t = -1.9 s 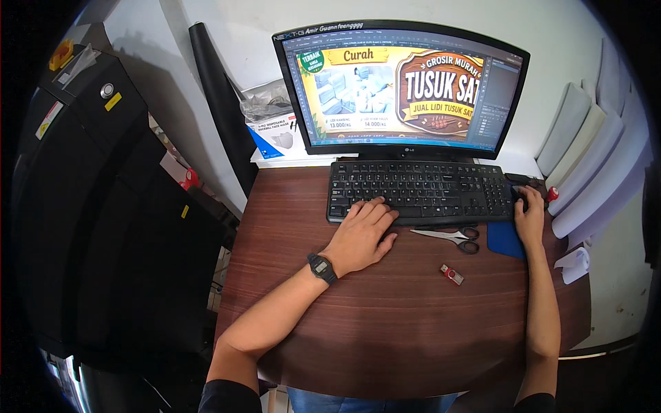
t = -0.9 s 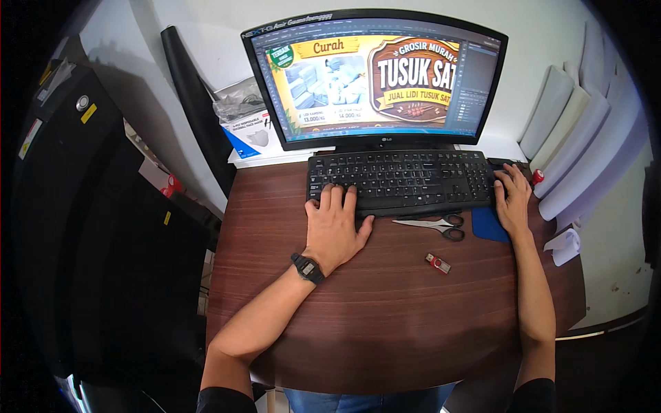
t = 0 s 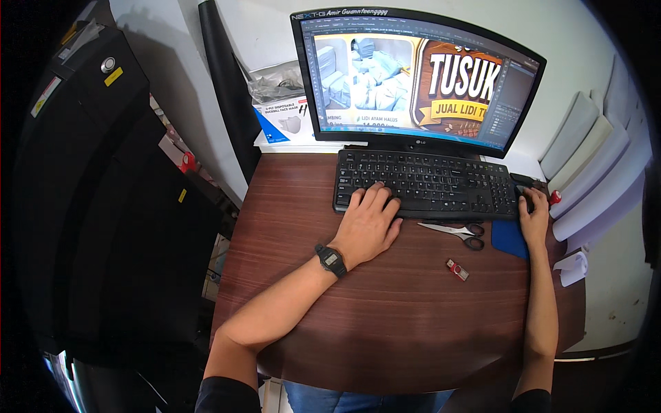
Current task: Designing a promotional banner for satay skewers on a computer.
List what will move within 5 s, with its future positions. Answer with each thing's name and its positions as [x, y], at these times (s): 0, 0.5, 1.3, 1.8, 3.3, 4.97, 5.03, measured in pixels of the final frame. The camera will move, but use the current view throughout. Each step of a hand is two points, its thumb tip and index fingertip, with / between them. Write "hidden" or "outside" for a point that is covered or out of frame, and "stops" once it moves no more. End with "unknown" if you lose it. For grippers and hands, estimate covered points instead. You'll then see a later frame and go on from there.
left hand: [398, 221]/[397, 201] [399, 221]/[399, 203] [398, 221]/[398, 202] [398, 221]/[398, 203] [396, 218]/[385, 186] unknown

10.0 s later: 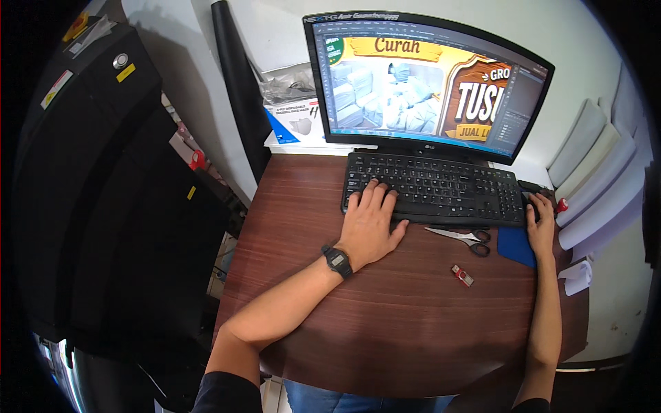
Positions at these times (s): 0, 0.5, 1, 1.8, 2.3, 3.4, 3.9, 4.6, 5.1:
left hand: [402, 222]/[394, 191] [400, 222]/[392, 191] [400, 222]/[391, 191] [400, 222]/[392, 191] [399, 222]/[391, 191] [398, 222]/[390, 190] [398, 222]/[390, 190] [398, 222]/[390, 191] [399, 225]/[401, 203]

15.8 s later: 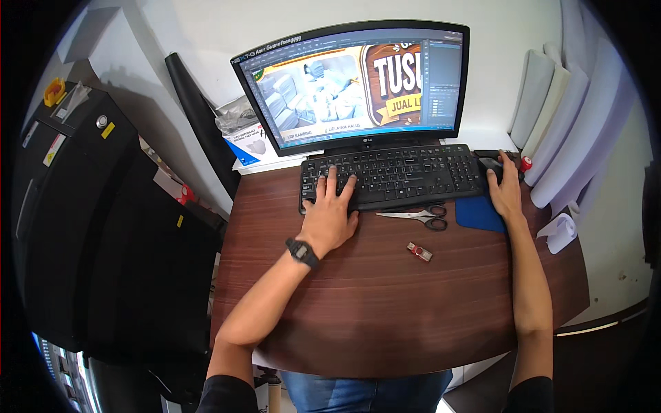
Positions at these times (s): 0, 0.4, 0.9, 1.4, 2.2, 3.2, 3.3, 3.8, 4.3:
left hand: [355, 213]/[349, 178] [349, 214]/[356, 178] [346, 219]/[332, 196] [381, 219]/[373, 186] [354, 218]/[345, 196] [356, 223]/[353, 195] [362, 222]/[359, 195] [358, 223]/[355, 195] [357, 223]/[354, 194]
right hand: [492, 171]/[502, 151] [488, 173]/[495, 153] [487, 176]/[488, 161] [491, 178]/[492, 165] stops

